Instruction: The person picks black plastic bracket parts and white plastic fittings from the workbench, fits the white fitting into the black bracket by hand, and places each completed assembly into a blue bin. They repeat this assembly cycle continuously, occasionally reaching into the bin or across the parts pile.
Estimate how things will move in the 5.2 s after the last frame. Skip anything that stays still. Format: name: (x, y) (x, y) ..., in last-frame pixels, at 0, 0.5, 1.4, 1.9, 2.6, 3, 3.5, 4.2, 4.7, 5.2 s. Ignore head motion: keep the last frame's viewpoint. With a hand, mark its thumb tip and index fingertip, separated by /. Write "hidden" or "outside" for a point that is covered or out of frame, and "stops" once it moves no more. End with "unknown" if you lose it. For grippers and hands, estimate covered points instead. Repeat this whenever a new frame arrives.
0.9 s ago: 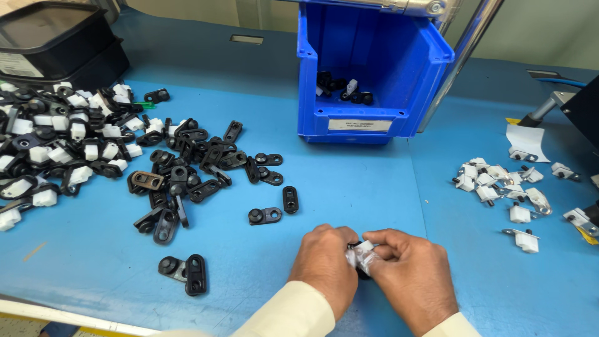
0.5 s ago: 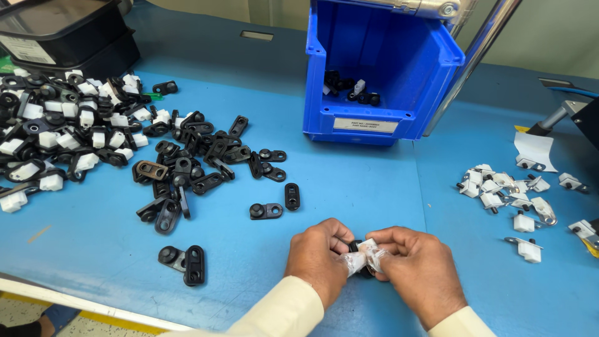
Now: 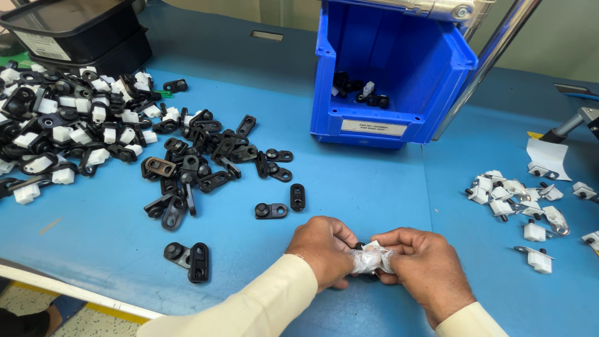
black bracket with white fitting: (367, 256) (364, 262) (362, 262) (359, 254) (356, 253) (345, 235) (355, 245) (350, 236) (361, 241) (358, 240)
left hand: (354, 266)/(352, 250) (347, 256)/(352, 251) (350, 264)/(356, 247) (353, 272)/(348, 260) (357, 275)/(344, 260) (344, 250)/(340, 224) (347, 266)/(353, 229) (341, 253)/(345, 225) (360, 257)/(366, 223) (353, 251)/(359, 222)
right hand: (382, 253)/(372, 245) (380, 255)/(371, 247) (376, 254)/(371, 247) (373, 242)/(368, 250) (370, 240)/(364, 240) (375, 232)/(365, 245) (369, 246)/(357, 249) (375, 244)/(363, 252) (374, 246)/(360, 253) (382, 263)/(367, 245)

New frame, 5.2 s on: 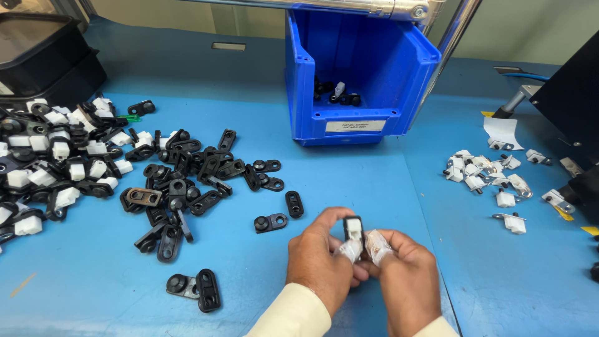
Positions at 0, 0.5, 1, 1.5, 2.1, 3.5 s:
black bracket with white fitting: (353, 234) (355, 230) (360, 249) (363, 240) (373, 236) (357, 237)
left hand: (352, 245)/(352, 216) (356, 243)/(354, 215) (357, 244)/(351, 236) (354, 250)/(356, 226) (360, 234)/(361, 227) (348, 253)/(354, 228)
right hand: (379, 252)/(362, 237) (377, 239)/(365, 242) (384, 251)/(373, 246) (381, 242)/(374, 246) (381, 232)/(372, 238) (379, 226)/(364, 233)

